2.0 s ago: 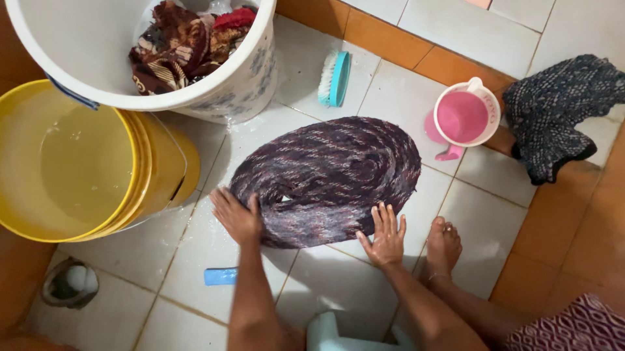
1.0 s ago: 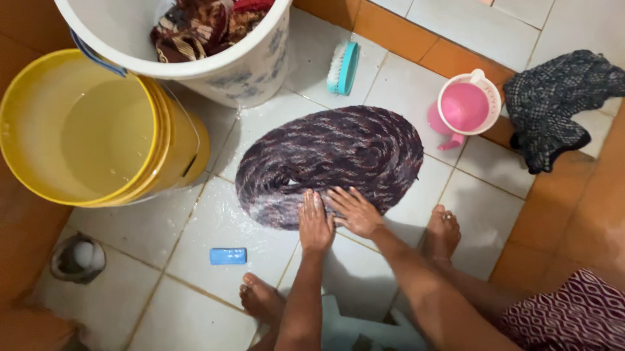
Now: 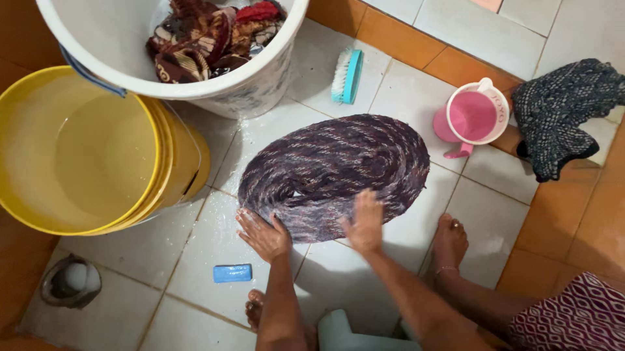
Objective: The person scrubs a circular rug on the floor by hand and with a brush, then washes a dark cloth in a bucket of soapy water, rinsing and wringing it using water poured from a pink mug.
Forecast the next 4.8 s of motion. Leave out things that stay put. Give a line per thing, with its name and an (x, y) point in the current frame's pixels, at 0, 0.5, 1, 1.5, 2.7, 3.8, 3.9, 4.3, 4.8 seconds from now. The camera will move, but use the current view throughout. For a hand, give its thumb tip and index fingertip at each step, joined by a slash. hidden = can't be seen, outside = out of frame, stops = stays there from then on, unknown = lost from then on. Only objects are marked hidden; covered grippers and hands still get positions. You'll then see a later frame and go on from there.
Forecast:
left hand: (273, 213)/(245, 208) (271, 215)/(242, 210) (275, 216)/(246, 210) (275, 215)/(246, 208) (290, 176)/(256, 158) (329, 221)/(289, 213) (358, 239)/(322, 217) (287, 211)/(245, 210) (310, 224)/(282, 201)
right hand: (339, 218)/(360, 192) (370, 197)/(397, 177) (355, 200)/(359, 162) (254, 204)/(246, 171) (325, 188)/(332, 162) (366, 220)/(386, 196) stops

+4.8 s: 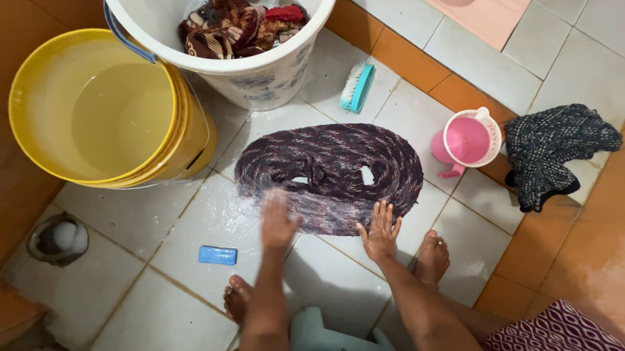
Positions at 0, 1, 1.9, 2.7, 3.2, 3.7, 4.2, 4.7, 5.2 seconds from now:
dark purple oval braided rug: (329, 178) (327, 179) (327, 176) (331, 180) (329, 179) (332, 190) stops
left hand: (304, 216)/(281, 191) (310, 201)/(277, 194) (356, 241)/(332, 221) (355, 224)/(357, 223) (324, 199)/(306, 174) (311, 220)/(302, 213) (333, 198)/(320, 178) (284, 215)/(274, 206) (297, 212)/(284, 209)
right hand: (358, 224)/(379, 203) (357, 225)/(377, 204) (356, 223)/(376, 203) (355, 212)/(367, 195) (320, 220)/(330, 187) (324, 254)/(329, 222) (335, 205)/(345, 173) (355, 191)/(356, 182) (376, 179)/(379, 169)

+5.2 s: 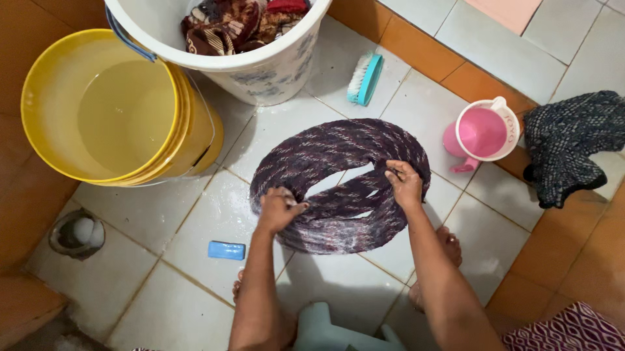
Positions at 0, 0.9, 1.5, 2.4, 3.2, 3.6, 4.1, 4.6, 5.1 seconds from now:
dark purple oval braided rug: (341, 186) (344, 183) (342, 181) (336, 173) (339, 178) (339, 178) (339, 178) (339, 178) (335, 184)
turquoise scrub brush: (366, 79) (366, 79) (366, 79) (373, 63) (305, 128) (264, 144) (317, 155) (314, 169) (307, 186)
left hand: (306, 207)/(293, 204) (361, 209)/(347, 174) (359, 224)/(337, 187) (353, 205)/(325, 170) (138, 62)/(151, 64) (143, 61)/(149, 88) (299, 129)/(310, 134) (292, 131)/(299, 126) (317, 208)/(281, 188)
right hand: (386, 173)/(390, 163) (354, 184)/(363, 158) (354, 207)/(357, 174) (344, 89)/(361, 51) (329, 142)/(315, 121) (283, 159)/(267, 134) (321, 131)/(302, 130) (324, 159)/(314, 149) (309, 201)/(298, 185)

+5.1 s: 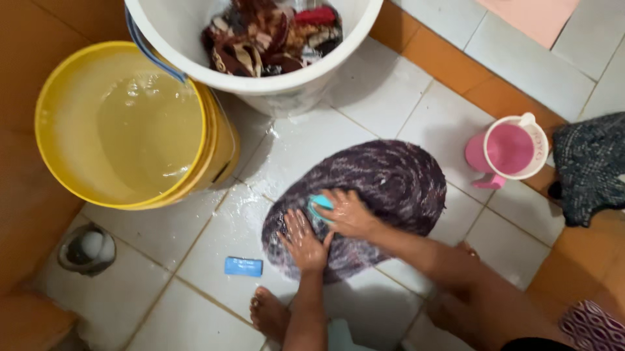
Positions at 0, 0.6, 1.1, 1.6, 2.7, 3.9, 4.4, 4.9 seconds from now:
dark purple oval braided rug: (355, 208) (354, 211) (354, 214) (352, 215) (354, 229) (333, 179) stops
turquoise scrub brush: (324, 207) (350, 182) (351, 235) (369, 206) (353, 184) (395, 166) (408, 175) (371, 205)
left hand: (334, 229)/(298, 208) (338, 235)/(301, 212) (330, 233)/(300, 212) (328, 233)/(299, 212) (340, 257)/(301, 245) (343, 217)/(319, 196) (341, 220)/(318, 198) (341, 223)/(317, 200)
right hand: (327, 223)/(315, 206) (345, 214)/(337, 197) (364, 231)/(356, 216) (370, 223)/(369, 211) (364, 198)/(349, 184) (390, 184)/(391, 155) (399, 201)/(409, 183) (399, 204)/(395, 196)

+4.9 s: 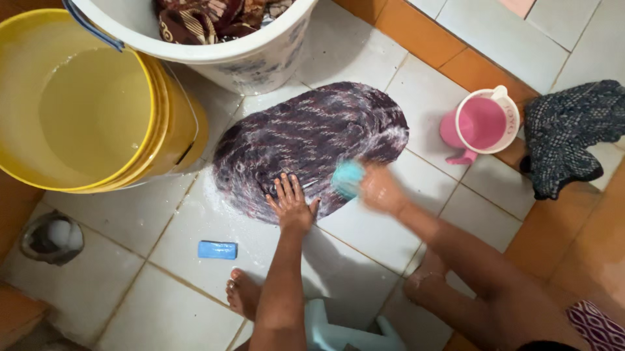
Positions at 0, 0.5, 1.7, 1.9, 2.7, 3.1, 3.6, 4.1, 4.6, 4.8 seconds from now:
dark purple oval braided rug: (311, 151) (315, 150) (345, 212) (348, 208) (347, 212) (350, 210) (348, 205) (347, 188) (358, 124) (358, 132)
turquoise scrub brush: (349, 178) (393, 147) (371, 137) (316, 188) (319, 178) (317, 181) (328, 142) (339, 151) (341, 95) (301, 192)
left hand: (318, 198)/(293, 176) (329, 206)/(303, 184) (324, 206)/(300, 182) (330, 210)/(291, 186) (330, 216)/(289, 190) (328, 215)/(288, 190) (328, 212)/(288, 188) (310, 155)/(290, 115) (324, 189)/(286, 172) (325, 213)/(280, 202)
right hand: (376, 175)/(373, 168) (381, 165)/(392, 134) (359, 158)/(377, 128) (321, 193)/(317, 167) (337, 187)/(319, 176) (326, 185)/(311, 174) (337, 163)/(323, 150) (354, 168)/(335, 155) (345, 102)/(356, 82) (315, 208)/(294, 204)

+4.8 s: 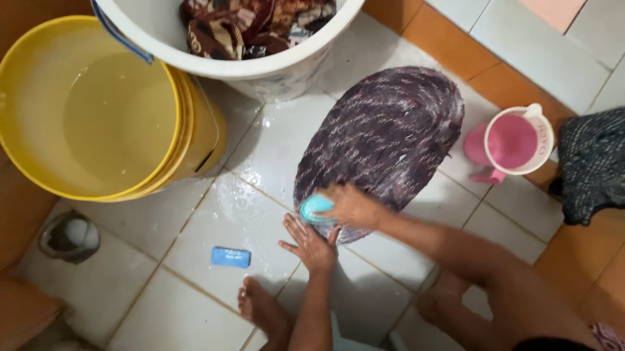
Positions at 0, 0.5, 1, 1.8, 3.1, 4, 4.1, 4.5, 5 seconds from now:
dark purple oval braided rug: (379, 151) (383, 153) (385, 160) (380, 159) (357, 167) (348, 174) stops
turquoise scrub brush: (317, 209) (313, 200) (316, 197) (440, 174) (348, 202) (383, 196) (345, 241) (374, 203) (418, 180)
left hand: (338, 231)/(294, 216) (342, 230)/(298, 215) (350, 247)/(300, 217) (333, 237)/(298, 212) (342, 233)/(325, 203) (333, 237)/(314, 206) (327, 238)/(315, 204) (333, 240)/(315, 208) (339, 222)/(320, 197)
right hand: (330, 226)/(309, 220) (330, 205)/(305, 207) (337, 200)/(311, 198) (424, 190)/(438, 175) (354, 227)/(351, 201) (385, 218)/(384, 197) (369, 242)/(349, 233) (374, 211)/(391, 193) (405, 201)/(416, 172)

